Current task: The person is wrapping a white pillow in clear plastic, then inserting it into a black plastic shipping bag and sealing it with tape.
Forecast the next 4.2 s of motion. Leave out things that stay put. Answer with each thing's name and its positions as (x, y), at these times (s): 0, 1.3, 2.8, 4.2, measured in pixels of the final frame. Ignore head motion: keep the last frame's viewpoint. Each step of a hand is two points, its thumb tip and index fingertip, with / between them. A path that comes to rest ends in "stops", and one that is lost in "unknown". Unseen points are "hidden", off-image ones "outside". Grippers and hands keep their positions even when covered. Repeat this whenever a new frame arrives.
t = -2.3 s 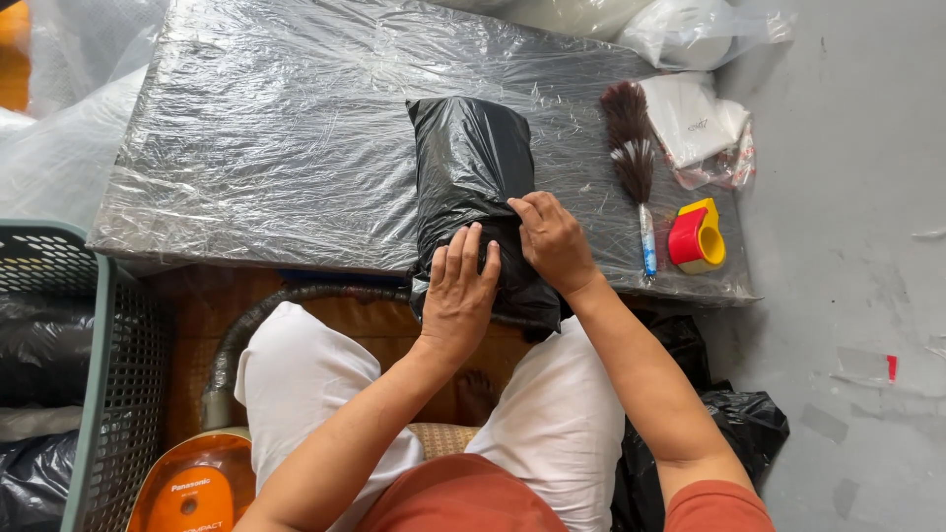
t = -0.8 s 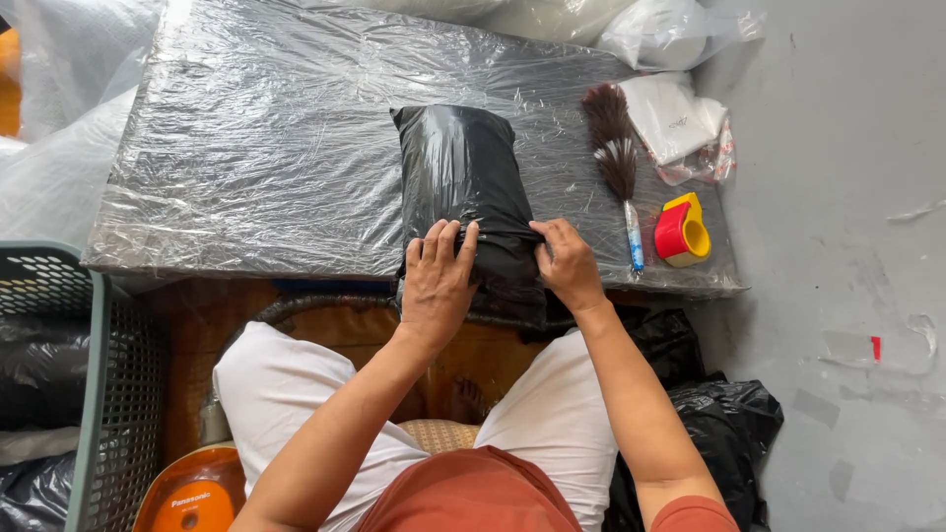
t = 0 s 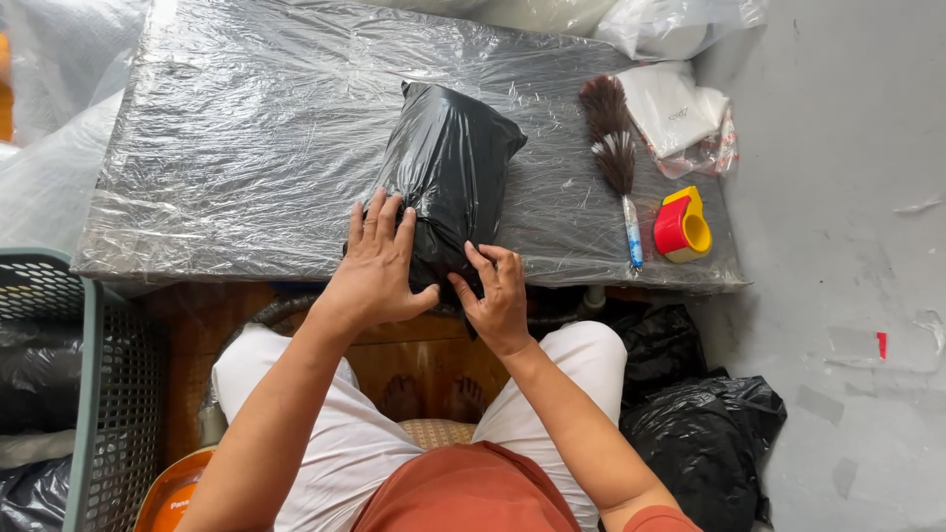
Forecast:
black plastic shipping bag: (446, 185) (418, 209) (409, 223) (389, 188)
brown feather duster: (615, 163) (611, 170) (463, 170) (462, 209)
left hand: (432, 288)/(407, 215) (397, 249)/(358, 212) (395, 266)/(362, 233) (328, 156)/(310, 144)
right hand: (449, 275)/(465, 243) (623, 246)/(635, 241) (537, 275)/(532, 241) (511, 321)/(508, 310)

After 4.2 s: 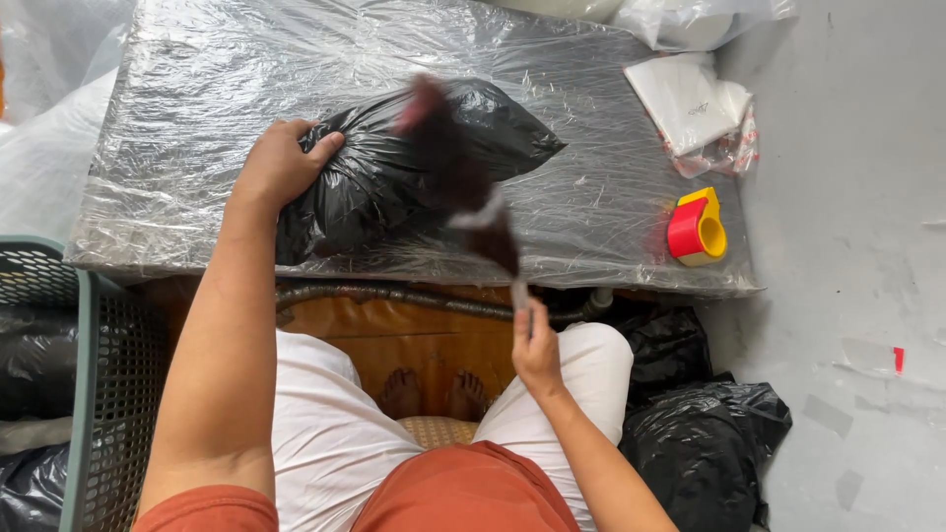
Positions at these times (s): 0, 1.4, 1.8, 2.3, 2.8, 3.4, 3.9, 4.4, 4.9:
black plastic shipping bag: (396, 174) (439, 196) (436, 181) (422, 205) (417, 209) (418, 205) (423, 166) (422, 164) (420, 155)
brown feather duster: (470, 199) (390, 252) (415, 219) (552, 247) (566, 141) (576, 109) (593, 88) (498, 182) (580, 207)
left hand: (334, 139)/(315, 126) (391, 262)/(363, 240) (392, 260)/(366, 242) (380, 233)/(356, 195) (387, 254)/(330, 235) (403, 264)/(337, 244) (364, 136)/(313, 149) (342, 118)/(303, 142) (344, 109)/(305, 150)
right hand: (516, 316)/(513, 303) (544, 301)/(537, 266) (544, 276)/(539, 250) (589, 305)/(579, 304) (557, 245)/(564, 250) (539, 212)/(549, 226) (574, 209)/(559, 225) (501, 303)/(509, 280) (543, 284)/(525, 282)

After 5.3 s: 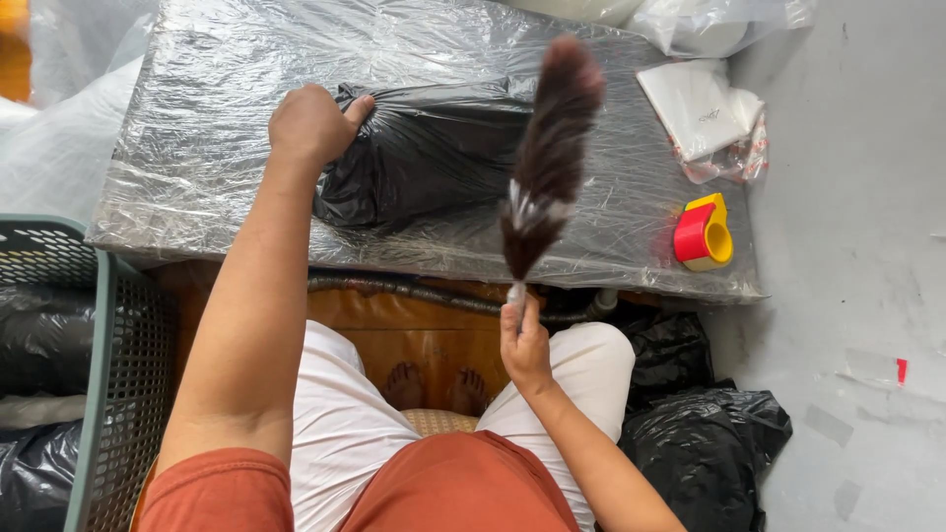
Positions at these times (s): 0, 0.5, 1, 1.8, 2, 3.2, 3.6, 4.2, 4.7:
black plastic shipping bag: (429, 155) (458, 171) (465, 202) (441, 231) (442, 237) (448, 259) stops
brown feather duster: (541, 189) (611, 163) (597, 181) stops
left hand: (369, 98)/(326, 135) (393, 172)/(352, 177) (451, 264)/(404, 226) (388, 183)/(369, 165) (391, 178)/(387, 174) (425, 167)/(424, 169) (429, 172)/(426, 175) (444, 174)/(430, 171) (425, 168)/(416, 173)
right hand: (505, 312)/(510, 295) (608, 243)/(619, 240) (560, 222)/(594, 195) (504, 259)/(518, 224) (506, 269)/(508, 255) (508, 198)/(514, 193) (521, 195)/(524, 197) (527, 190)/(528, 190) (520, 187)/(523, 181)

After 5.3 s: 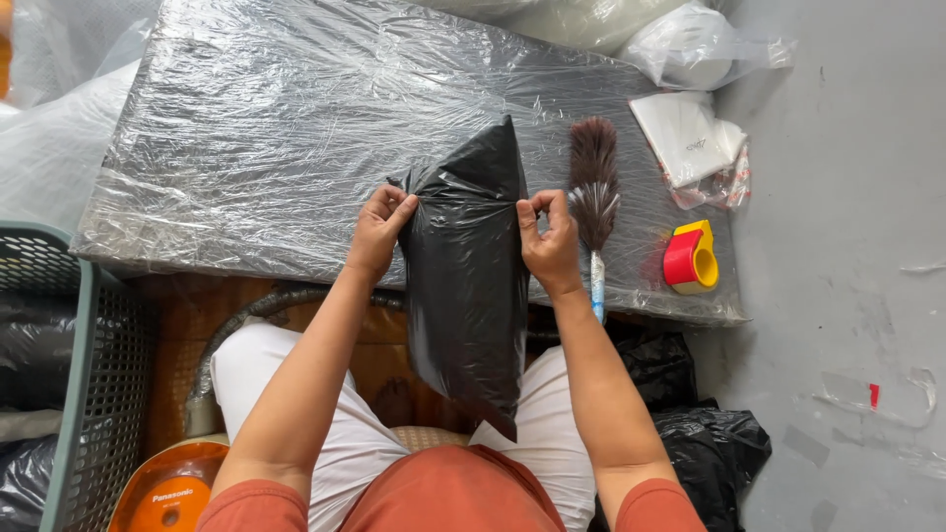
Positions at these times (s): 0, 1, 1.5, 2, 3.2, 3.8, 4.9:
black plastic shipping bag: (464, 278) (431, 259) (430, 266) (428, 270) (431, 281) (433, 278) (441, 280)
left hand: (411, 196)/(407, 204) (413, 180)/(415, 154) (432, 185)/(436, 167) (419, 172)/(414, 173) (391, 184)/(379, 178) (395, 175)/(385, 165) (380, 183)/(361, 186)
right hand: (521, 203)/(527, 212) (510, 195)/(514, 178) (489, 206)/(495, 206) (489, 197)/(490, 198) (488, 190)/(489, 193) (489, 185)/(488, 190) (461, 165)/(462, 167)

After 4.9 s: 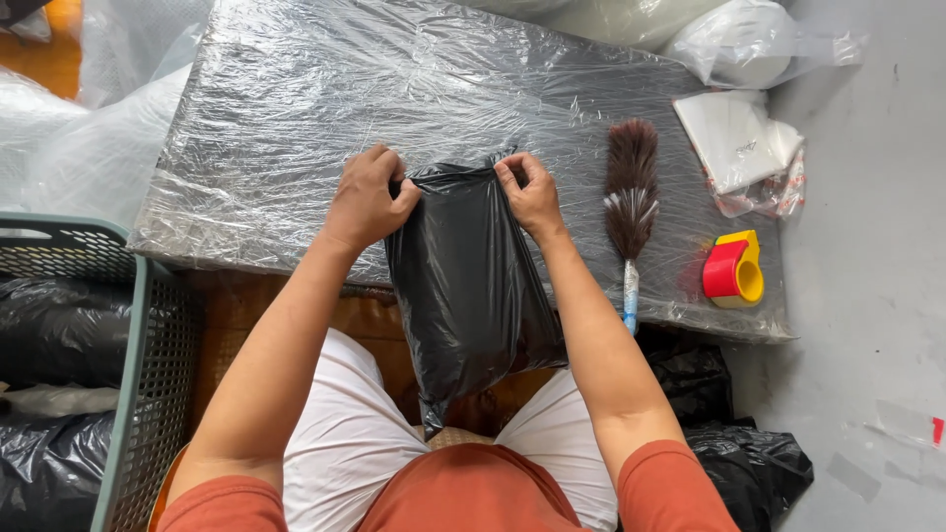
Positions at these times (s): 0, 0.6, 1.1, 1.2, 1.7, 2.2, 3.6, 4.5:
black plastic shipping bag: (470, 281) (458, 274) (463, 256) (465, 257) (456, 281) (463, 254) (466, 257) (493, 204)
brown feather duster: (631, 210) (631, 210) (631, 210) (626, 207) (490, 260) (555, 192) (582, 222) (593, 240)
left hand: (415, 183)/(397, 185) (394, 202)/(360, 224) (372, 219)/(346, 252) (372, 217)/(347, 250) (368, 217)/(343, 253) (370, 217)/(344, 253) (355, 208)/(337, 241) (416, 138)/(401, 162)
right hand: (497, 166)/(498, 168) (448, 150)/(465, 146) (609, 265)/(640, 263) (605, 285)/(638, 279) (603, 310)/(600, 280) (620, 268)/(620, 245) (647, 303)/(649, 287) (543, 365)/(544, 344)

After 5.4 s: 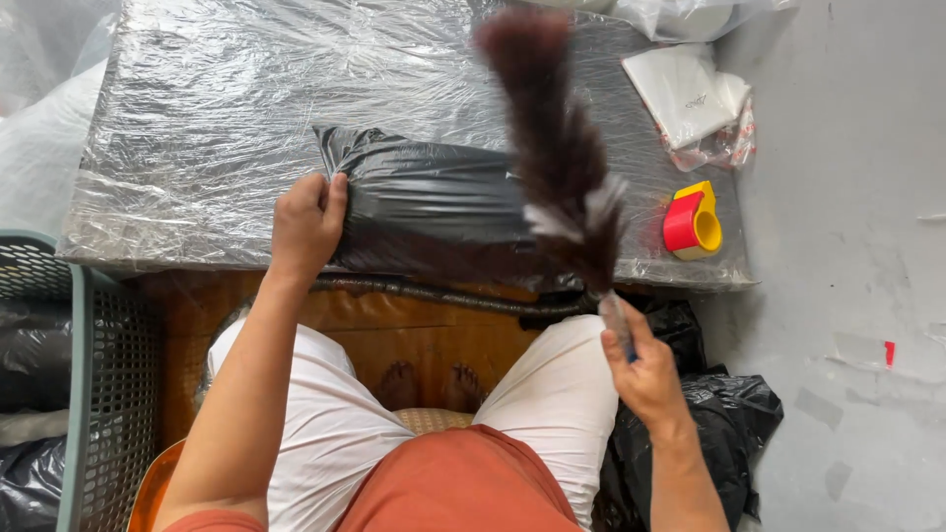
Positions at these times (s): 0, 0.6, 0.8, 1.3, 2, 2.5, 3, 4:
black plastic shipping bag: (440, 204) (439, 245) (436, 253) (438, 244) (329, 130) (375, 138) (433, 158) (380, 228)
brown feather duster: (569, 199) (542, 171) (496, 198) (507, 174) (434, 222) (461, 217) (572, 165) (564, 180)
left hand: (343, 178)/(324, 213) (320, 230)/(312, 261) (306, 237)/(305, 266) (303, 204)/(300, 236) (265, 211)/(282, 233) (280, 209)/(297, 232) (299, 196)/(311, 227) (243, 213)/(253, 245)
right hand: (601, 337)/(599, 304) (627, 227)/(626, 218) (606, 247)/(600, 236) (589, 303)/(571, 298) (450, 322)/(426, 334) (451, 335)/(426, 343) (586, 296)/(560, 299) (509, 217)/(484, 226)

